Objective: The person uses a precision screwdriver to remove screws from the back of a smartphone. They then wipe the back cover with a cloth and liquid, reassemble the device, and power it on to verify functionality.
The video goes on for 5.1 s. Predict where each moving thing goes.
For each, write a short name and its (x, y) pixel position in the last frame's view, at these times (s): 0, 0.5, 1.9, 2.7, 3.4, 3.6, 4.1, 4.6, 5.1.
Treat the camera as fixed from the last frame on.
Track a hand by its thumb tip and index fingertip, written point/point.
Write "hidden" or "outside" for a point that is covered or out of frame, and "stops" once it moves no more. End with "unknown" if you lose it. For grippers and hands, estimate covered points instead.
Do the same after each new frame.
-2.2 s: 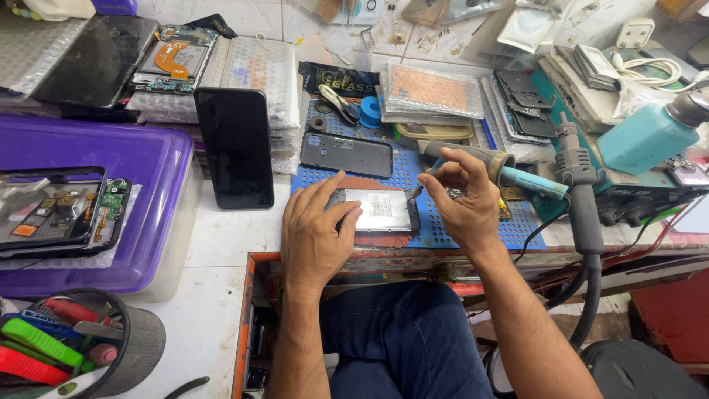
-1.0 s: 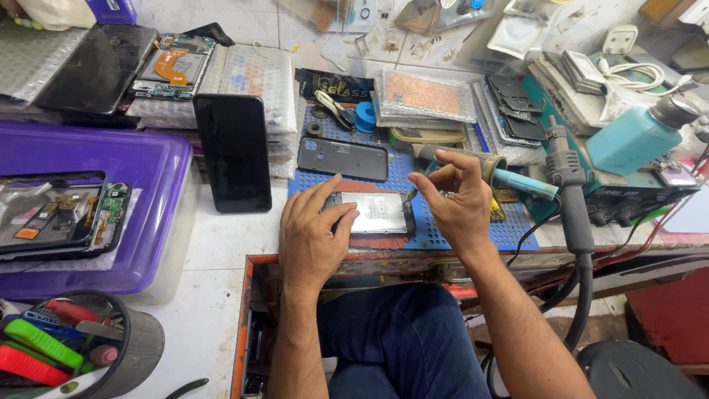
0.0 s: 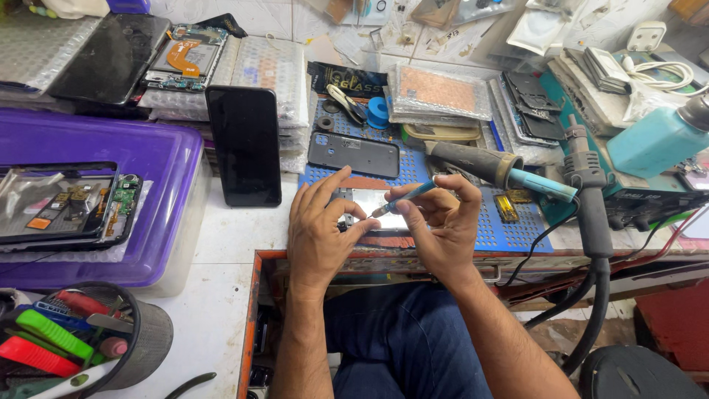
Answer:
blue precision screwdriver: (404, 197) (402, 198) (446, 176) (440, 177) (438, 172) (410, 145) (406, 151) (404, 182) (407, 188)
left hand: (380, 225)/(361, 222) (381, 227)/(361, 222) (387, 237)/(372, 218) (387, 236)/(372, 218) (388, 235)/(372, 218) (389, 236)/(374, 219) (364, 205)/(345, 181) (366, 208)/(356, 196) (365, 210)/(357, 206)
right hand: (402, 205)/(436, 178) (395, 209)/(426, 181) (440, 180)/(468, 152) (435, 186)/(455, 155) (430, 174)/(457, 145) (410, 146)/(438, 128) (406, 151)/(435, 132) (411, 180)/(440, 161) (410, 192)/(445, 171)

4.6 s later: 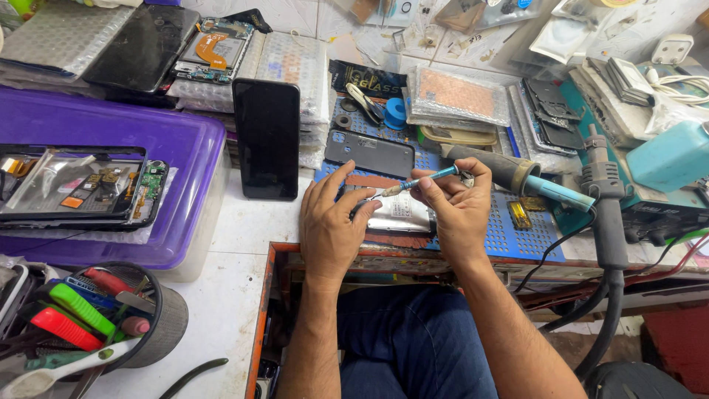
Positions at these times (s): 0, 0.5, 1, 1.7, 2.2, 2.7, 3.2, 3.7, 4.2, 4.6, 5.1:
blue precision screwdriver: (419, 182) (422, 187) (410, 192) (466, 190) (464, 193) (464, 194) (465, 193) (465, 195) (460, 192) (446, 193) (416, 196)
left hand: (380, 205)/(370, 193) (378, 207)/(370, 203) (380, 211)/(370, 206) (379, 208)/(377, 202) (379, 207)/(377, 203) (380, 207)/(376, 201) (380, 207)/(376, 202) (380, 208)/(376, 203) (383, 210)/(378, 206) (386, 215)/(378, 210) (387, 218)/(379, 212)
right hand: (426, 181)/(455, 162) (425, 192)/(461, 173) (410, 198)/(441, 175) (468, 192)/(493, 165) (458, 197)/(485, 170) (452, 198)/(482, 165) (453, 198)/(482, 170) (456, 198)/(485, 170) (449, 201)/(470, 165) (443, 202)/(483, 168) (412, 207)/(446, 174)

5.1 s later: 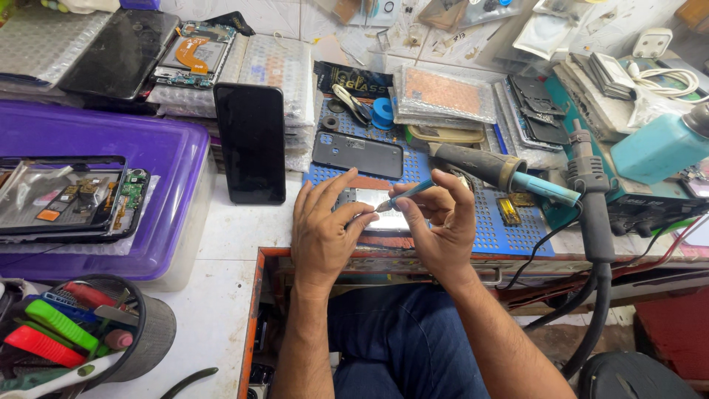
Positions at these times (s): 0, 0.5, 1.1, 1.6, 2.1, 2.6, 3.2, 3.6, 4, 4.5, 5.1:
blue precision screwdriver: (405, 195) (396, 198) (458, 203) (452, 208) (454, 212) (454, 211) (454, 214) (482, 211) (498, 227) (498, 285) (515, 338)
smartphone with silver inner plate: (381, 212) (381, 212) (382, 210) (382, 209) (383, 211) (382, 213) (382, 216) (381, 219) (378, 227) stops
left hand: (378, 218)/(369, 212) (375, 219)/(370, 213) (374, 215)/(372, 213) (374, 215)/(373, 212) (374, 215)/(375, 209) (376, 214)/(375, 209) (377, 214)/(376, 208) (373, 212)/(372, 204) (350, 222)/(342, 212) (415, 302)/(399, 290) (454, 323)/(433, 311)
right hand: (402, 206)/(434, 172) (392, 210)/(418, 181) (456, 210)/(481, 175) (446, 212)/(479, 181) (443, 217)/(481, 192) (447, 219)/(481, 194) (452, 228)/(481, 204) (478, 220)/(523, 197) (493, 232)/(544, 215) (487, 292)/(535, 275) (519, 327)/(497, 321)

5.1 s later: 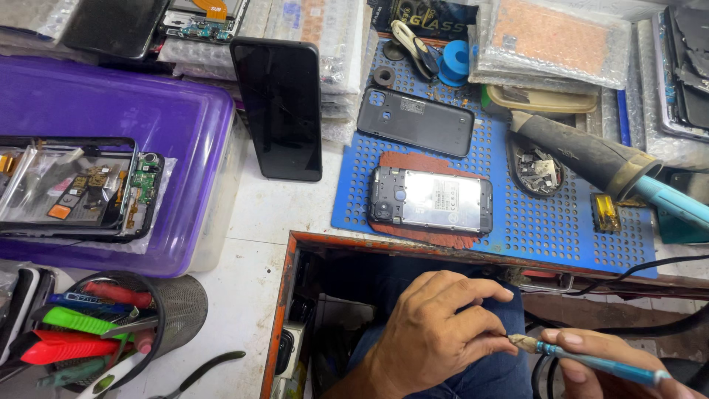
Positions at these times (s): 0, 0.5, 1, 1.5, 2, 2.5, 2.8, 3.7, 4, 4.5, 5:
blue precision screwdriver: (587, 360) (586, 359) (576, 348) (522, 300) (422, 125) (415, 127) (406, 123) (415, 123) (409, 121) (412, 124) (407, 131)
left hand: (515, 353)/(490, 332) (507, 347)/(485, 329) (503, 342)/(478, 324) (465, 293)/(449, 283) (433, 233)/(349, 169) (431, 225)/(350, 168) (431, 224)/(350, 168) (429, 222)/(351, 168) stops
right hand: (596, 350)/(567, 334) (613, 348)/(571, 335) (586, 344)/(571, 331) (510, 307)/(576, 301) (414, 133)/(444, 86) (404, 136)/(426, 91) (397, 138)/(415, 88) (396, 138)/(423, 89) (399, 136)/(421, 91) (401, 140)/(424, 94) (394, 147)/(416, 102)

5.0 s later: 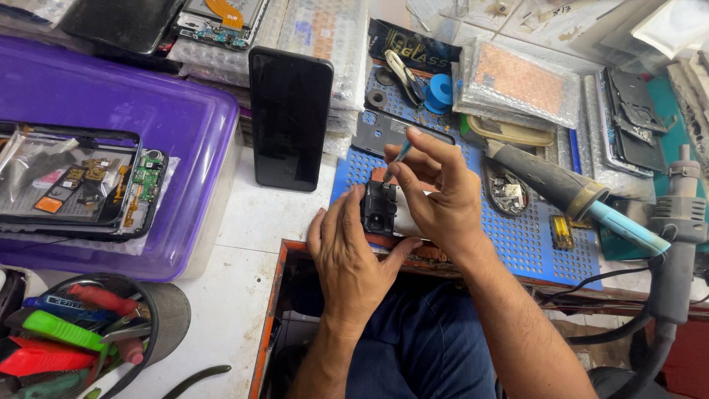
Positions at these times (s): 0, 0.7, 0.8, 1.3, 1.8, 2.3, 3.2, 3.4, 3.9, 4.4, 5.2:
blue precision screwdriver: (399, 157) (396, 159) (396, 160) (408, 161) (228, 267) (230, 280) stops
smartphone with silver inner plate: (408, 214) (405, 214) (405, 215) (404, 213) (414, 220) (417, 218) (416, 217) (417, 226) (419, 222) (421, 218) (461, 250)
dark blue phone back cover: (388, 135) (388, 135) (388, 135) (388, 135) (388, 135) (392, 145) (450, 195) (422, 226) (424, 232) (432, 228) hidden
left hand: (420, 243)/(354, 188) (420, 243)/(352, 189) (420, 241)/(352, 188) (421, 243)/(353, 190) (414, 240)/(350, 190) (416, 242)/(353, 192) (381, 246)/(342, 188) (370, 243)/(345, 189) (373, 246)/(375, 210) (383, 240)/(381, 205) (445, 245)/(437, 212)
right hand: (390, 171)/(417, 132) (390, 174)/(413, 138) (389, 172)/(412, 139) (390, 170)/(427, 143) (237, 339)/(210, 331) (405, 162)/(404, 136) (473, 171)/(448, 151) (450, 200)/(419, 181) (433, 256)/(416, 224) (443, 254)/(424, 202) (466, 264)/(463, 229)

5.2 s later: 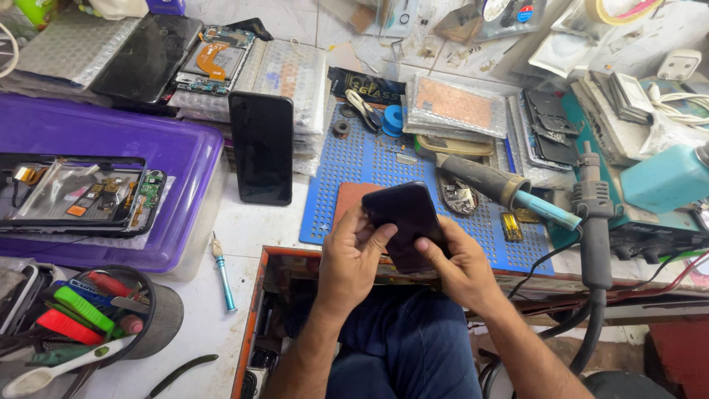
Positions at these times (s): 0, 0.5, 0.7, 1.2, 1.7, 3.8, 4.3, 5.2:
smartphone with silver inner plate: (405, 227) (460, 265) (469, 281) (478, 294) (444, 273) (335, 265) stops
small white cloth: hidden hidden hidden hidden hidden hidden (441, 367) outside
left hand: (394, 225)/(387, 201) (450, 277)/(436, 239) (456, 294)/(443, 261) (455, 312)/(438, 274) (415, 318)/(412, 297) unknown
right hand: (421, 245)/(416, 217) (453, 286)/(444, 254) (461, 301)/(450, 269) (463, 313)/(454, 279) (439, 290)/(433, 259) outside (466, 373)/(470, 365) outside

